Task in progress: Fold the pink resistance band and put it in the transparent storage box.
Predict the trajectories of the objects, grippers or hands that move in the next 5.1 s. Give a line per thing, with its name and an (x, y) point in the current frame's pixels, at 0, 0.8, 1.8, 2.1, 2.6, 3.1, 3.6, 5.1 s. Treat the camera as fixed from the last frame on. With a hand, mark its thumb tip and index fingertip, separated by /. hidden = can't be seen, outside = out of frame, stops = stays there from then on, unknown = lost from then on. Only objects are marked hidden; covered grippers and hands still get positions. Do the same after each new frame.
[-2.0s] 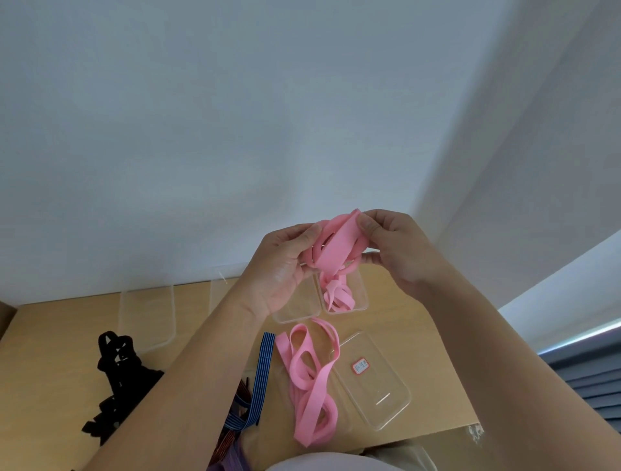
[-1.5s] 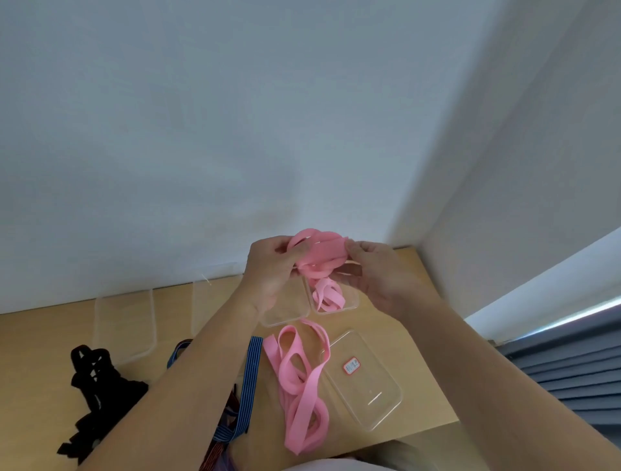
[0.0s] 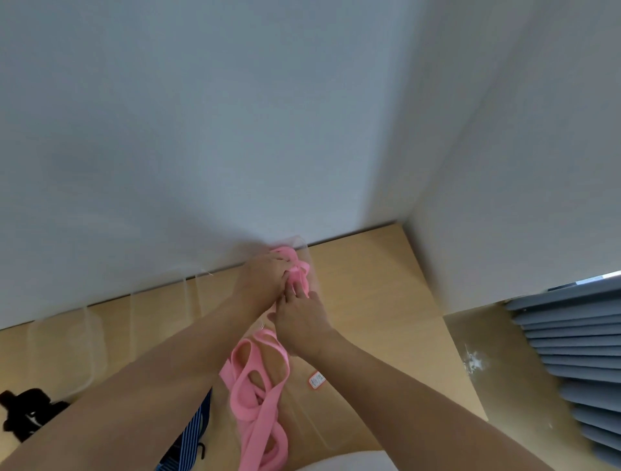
pink resistance band with ring handles: (294, 270) (284, 294) stops
pink resistance band with ring handles: (267, 406) (267, 406) (267, 406) (272, 398) (286, 361) (267, 390) (216, 388) outside
left hand: (288, 268)/(292, 271) (256, 290)/(255, 271) (213, 439)/(211, 449) (251, 427)/(255, 428) (290, 383)/(280, 378) (254, 383)/(266, 379) (192, 402)/(196, 390) outside
right hand: (272, 309)/(282, 285) (281, 291)/(286, 283) (271, 378)/(272, 365) (290, 407)/(288, 397) (321, 404)/(308, 384) (267, 397)/(263, 392) (198, 409)/(185, 405) outside

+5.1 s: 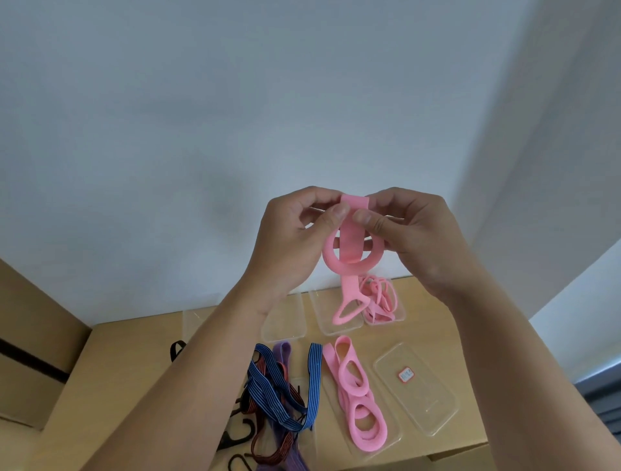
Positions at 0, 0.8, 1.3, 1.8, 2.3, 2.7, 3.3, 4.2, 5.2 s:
pink resistance band with ring handles: (352, 248) (350, 250) (350, 251) (358, 241) (331, 244) (336, 254) (351, 255) (358, 266) (317, 259)
left hand: (339, 205)/(347, 200) (357, 275)/(351, 240) (357, 274)/(358, 258) (367, 266)/(368, 259) (335, 237)/(345, 248) (330, 243)/(345, 235) (340, 222)/(359, 237) (363, 260)/(361, 231) (321, 263)/(325, 245)
right hand: (360, 214)/(356, 213) (354, 210)/(355, 215) (359, 206)/(356, 210) (369, 202)/(363, 204) (345, 223)/(342, 212) (352, 265)/(344, 255) (366, 278)/(355, 265) (394, 285)/(373, 262) (350, 243)/(341, 253)

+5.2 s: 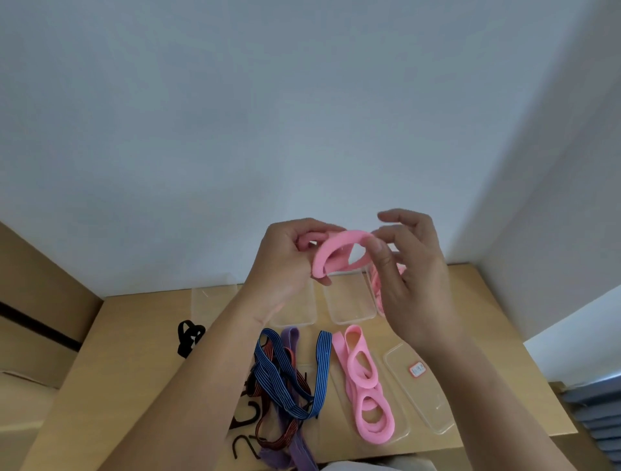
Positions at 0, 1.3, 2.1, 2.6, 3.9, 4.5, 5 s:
pink resistance band with ring handles: (336, 252) (320, 283) (328, 282) (348, 277) (480, 381) (423, 351) (377, 299)
left hand: (339, 254)/(344, 234) (314, 295)/(330, 273) (326, 263)/(348, 276) (331, 260)/(341, 265) (509, 377)/(488, 354) (421, 360)/(407, 338) (379, 300)/(372, 297)
right hand: (375, 235)/(362, 245) (342, 268)/(338, 270) (339, 276)/(337, 270) (370, 264)/(362, 265) (532, 368)/(504, 373) (469, 345)/(449, 340) (396, 301)/(395, 303)

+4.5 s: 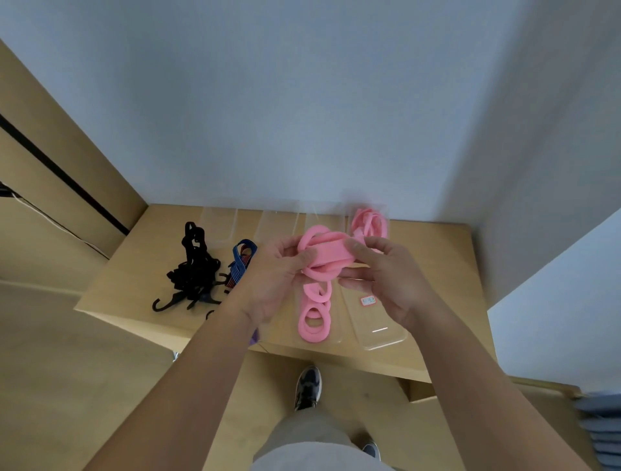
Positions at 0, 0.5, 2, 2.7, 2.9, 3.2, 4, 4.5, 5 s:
pink resistance band with ring handles: (326, 253) (326, 224) (332, 233) (325, 224) stops
pink resistance band with ring handles: (317, 290) (317, 290) (317, 290) (317, 290) (317, 290) (317, 290) (317, 290) (320, 280) (316, 262)
left hand: (313, 253)/(318, 241) (317, 217)/(321, 218) (325, 210)/(325, 218) (313, 208)/(315, 200) (317, 209)/(312, 192) (321, 241)/(313, 220) (302, 289)/(302, 295) (312, 279)/(314, 276) (307, 254)/(316, 254)
right hand: (346, 243)/(343, 244) (332, 221)/(337, 226) (319, 263)/(315, 251) (330, 213)/(329, 214) (328, 222)/(330, 208) (335, 249)/(342, 229) (341, 296)/(342, 295) (330, 289)/(328, 289) (321, 249)/(316, 245)

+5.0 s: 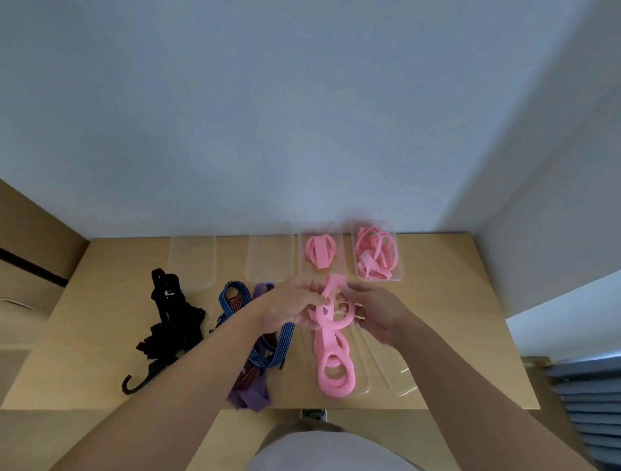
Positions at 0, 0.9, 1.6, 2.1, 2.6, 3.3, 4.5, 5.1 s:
pink resistance band with ring handles: (333, 306) (328, 282) (319, 218) (328, 205) (330, 191) (345, 182) (340, 213) (343, 213)
left hand: (326, 302)/(335, 299) (323, 265)/(325, 263) (305, 196)/(312, 187) (315, 158)/(318, 151) (321, 153)/(320, 143) (354, 189)/(349, 161) (342, 197)/(352, 201) (329, 180)/(352, 186)
right hand: (341, 292)/(333, 288) (336, 258)/(326, 261) (335, 194)/(324, 191) (343, 156)/(338, 139) (349, 148)/(340, 143) (363, 132)/(361, 139) (361, 167)/(350, 169) (366, 220)/(352, 209)

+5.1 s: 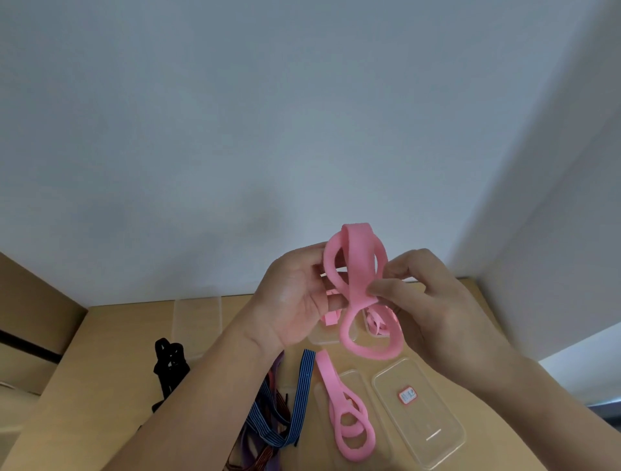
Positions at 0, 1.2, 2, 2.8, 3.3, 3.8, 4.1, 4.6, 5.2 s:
pink resistance band with ring handles: (361, 284) (337, 265) (337, 282) (325, 272) (332, 276) (335, 283) (340, 276) (345, 274) (326, 274)
left hand: (347, 254)/(366, 255) (346, 269)/(344, 266) (340, 298)/(341, 282) (333, 288)/(337, 255) (315, 257)/(334, 259) (318, 269)/(332, 268) (339, 298)/(333, 262) (331, 289)/(337, 264) (323, 284)/(324, 264)
right hand: (386, 292)/(372, 283) (346, 240)/(356, 238) (352, 252)/(351, 247) (326, 264)/(320, 260) (347, 249)/(336, 258) (362, 251)/(348, 271) (367, 246)/(346, 263) (361, 257)/(357, 264) (331, 287)/(332, 265)

